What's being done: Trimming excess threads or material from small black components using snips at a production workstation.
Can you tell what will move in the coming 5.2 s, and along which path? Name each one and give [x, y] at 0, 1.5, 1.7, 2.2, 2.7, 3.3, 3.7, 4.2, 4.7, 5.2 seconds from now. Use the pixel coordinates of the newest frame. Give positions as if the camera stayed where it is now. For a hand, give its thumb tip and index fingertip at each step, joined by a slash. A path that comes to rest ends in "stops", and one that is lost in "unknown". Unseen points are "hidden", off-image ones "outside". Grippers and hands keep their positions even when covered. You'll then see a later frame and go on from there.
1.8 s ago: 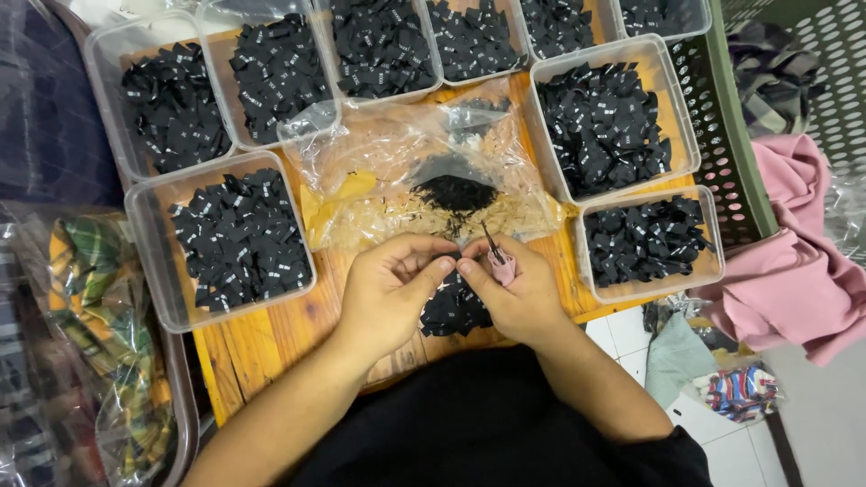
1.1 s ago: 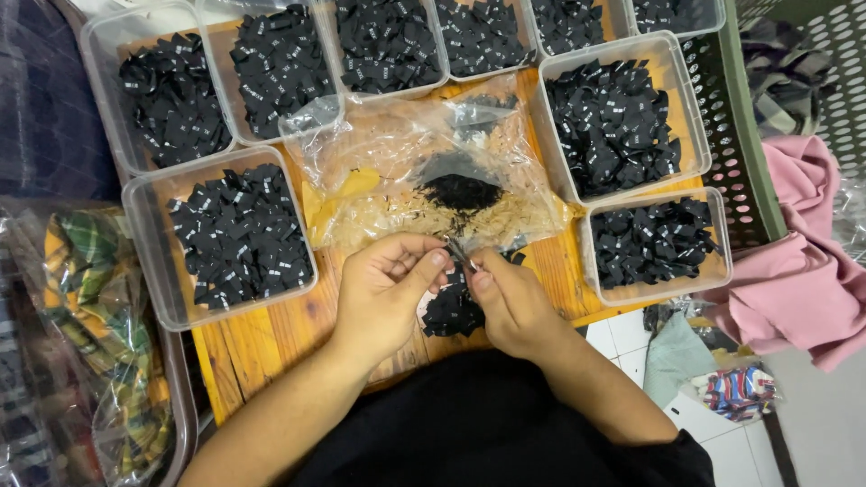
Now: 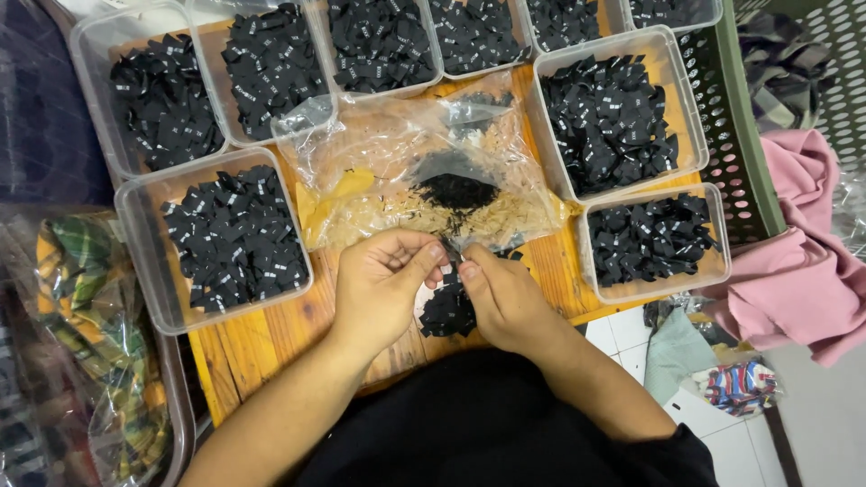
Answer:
pink-handled thread snips: [459, 260] [496, 251] [498, 250] [508, 247] [504, 253] [504, 269] [502, 275] [506, 270] [506, 264] [513, 251]
small black fabric label: hidden hidden hidden hidden hidden [467, 278] [471, 272] [471, 271] [470, 274] [467, 252]
left hand: [435, 247]/[440, 244] [353, 261]/[353, 253] [265, 257]/[256, 239] [441, 294]/[448, 293] [448, 286]/[458, 274] [462, 292]/[460, 283] [456, 290]/[462, 278] [460, 287]/[463, 271] [469, 287]/[473, 267] [460, 259]/[468, 247]
right hand: [474, 259]/[465, 283] [514, 250]/[494, 283] [515, 251]/[494, 286] [525, 244]/[502, 280] [526, 252]/[498, 283] [473, 288]/[479, 263] [479, 291]/[480, 281] [480, 279]/[476, 277] [481, 278]/[478, 273] [502, 246]/[490, 260]

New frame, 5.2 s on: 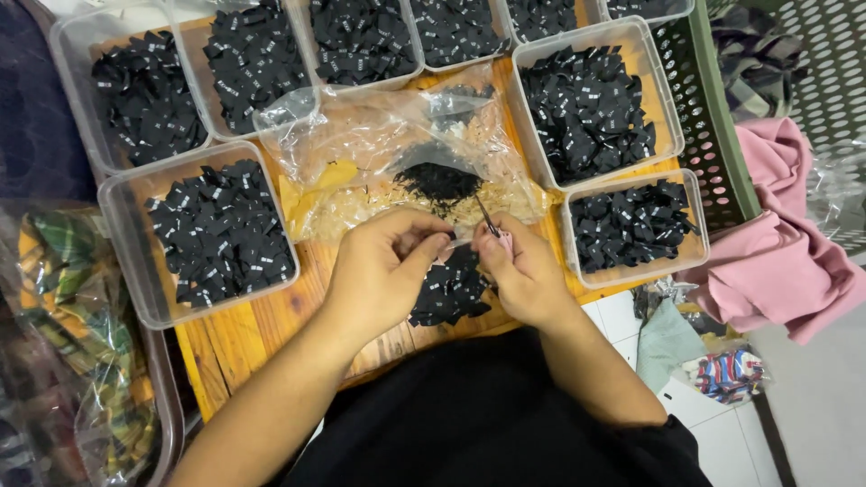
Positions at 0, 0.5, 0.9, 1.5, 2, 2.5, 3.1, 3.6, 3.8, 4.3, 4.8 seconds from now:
pink-handled thread snips: [497, 234] [464, 242] [459, 240] [456, 238] [453, 235] [458, 227] [471, 227] [475, 230] [478, 230] [465, 234] [453, 248]
small black fabric label: [451, 235] [446, 227] [443, 225] [442, 224] [441, 222] [436, 213] [422, 212] [423, 216] [425, 217] [428, 221] [431, 233]
left hand: [444, 243]/[452, 230] [435, 228]/[443, 224] [433, 228]/[440, 224] [433, 225]/[438, 225] [432, 222]/[437, 223] [426, 216]/[432, 211] [416, 220]/[414, 205] [419, 216]/[416, 203] [419, 221]/[408, 215] [426, 225]/[418, 212] [427, 235]/[414, 197]
right hand: [486, 229]/[474, 244] [475, 250]/[464, 250] [468, 245]/[457, 254] [468, 241]/[460, 258] [467, 235]/[461, 261] [472, 228]/[467, 254] [490, 228]/[474, 262] [494, 227]/[476, 264] [495, 230]/[476, 265] [479, 236]/[464, 267] [462, 253]/[457, 261]

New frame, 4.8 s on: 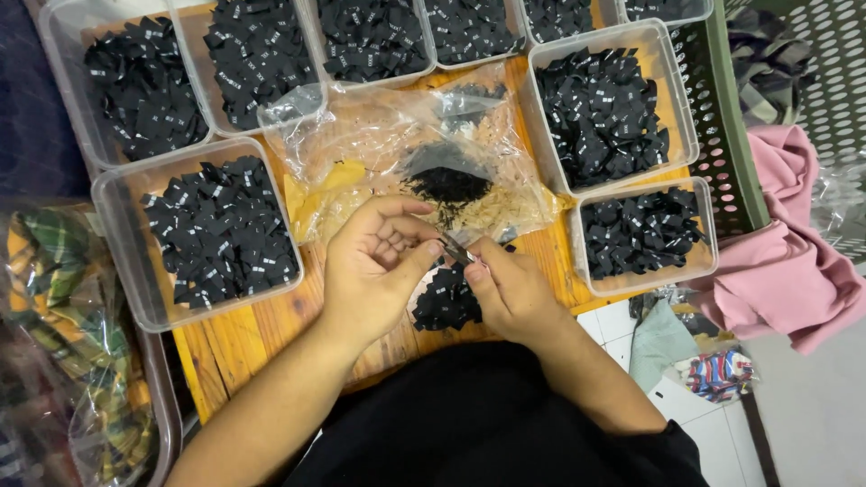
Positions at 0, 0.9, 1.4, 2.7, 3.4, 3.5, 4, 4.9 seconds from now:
pink-handled thread snips: [463, 256] [461, 253] [458, 252] [455, 244] [489, 234] [489, 234] [485, 239] [491, 252]
small black fabric label: [444, 243] [447, 245] [447, 243] [442, 235] [429, 235] [423, 239] hidden hidden
left hand: [440, 245]/[427, 206] [441, 247]/[420, 206] [440, 246]/[421, 203] [434, 237]/[422, 194] [411, 231]/[419, 200] [417, 247]/[415, 212] [230, 248]/[205, 223] [413, 293]/[416, 288]
right hand: [473, 262]/[466, 269] [473, 260]/[466, 269] [472, 253]/[463, 272] [467, 244]/[467, 271] [505, 232]/[492, 267] [505, 235]/[494, 267] [500, 241]/[491, 274] [504, 256]/[489, 279]

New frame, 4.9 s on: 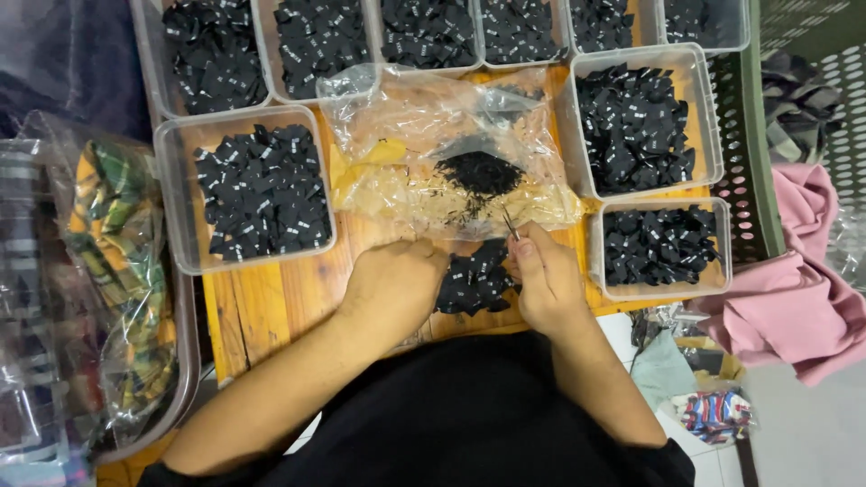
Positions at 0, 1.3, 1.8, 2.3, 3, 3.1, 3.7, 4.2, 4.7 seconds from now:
pink-handled thread snips: [516, 235] [541, 238] [528, 232] [491, 236] [487, 239] [487, 238] [484, 236] stops
small black fabric label: hidden [494, 244] [487, 232] [476, 223] [476, 224] [476, 224] [474, 222] [472, 218] [470, 217]
left hand: [433, 272]/[436, 268] [487, 240]/[491, 244] [481, 230]/[489, 219] [473, 221]/[476, 214] [475, 217]/[480, 219] [476, 219]/[480, 220] [475, 218]/[479, 221] [471, 216]/[475, 218] [467, 215]/[474, 212]
right hand: [529, 239]/[510, 262] [502, 243]/[502, 235] [500, 231]/[493, 230] [498, 242]/[487, 247] [495, 243]/[485, 251] [494, 243]/[484, 253] [497, 239]/[485, 255] stops

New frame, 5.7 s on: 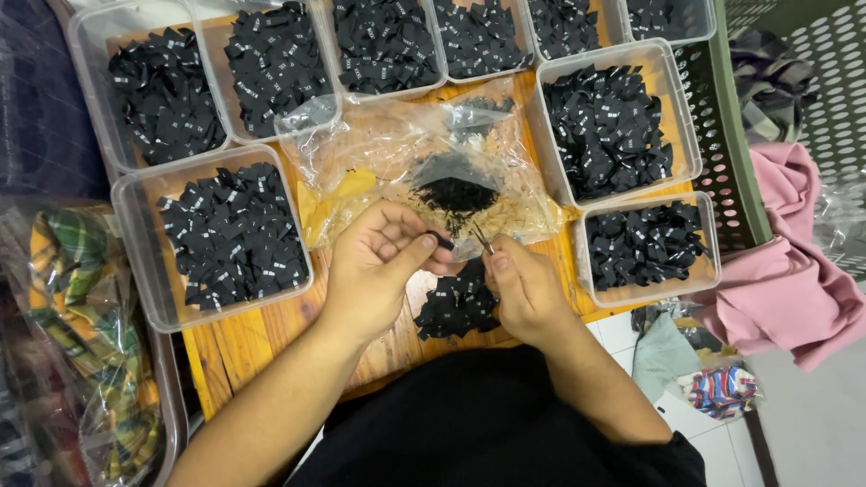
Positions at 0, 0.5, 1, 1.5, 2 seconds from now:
pink-handled thread snips: [489, 249] [476, 254] [463, 257] stops
left hand: [432, 241]/[427, 229] [440, 247]/[438, 231] [446, 250]/[447, 237] [447, 251]/[449, 246] [447, 251]/[450, 246]
right hand: [506, 247]/[490, 281] [492, 253]/[479, 282] [475, 258]/[467, 277] stops

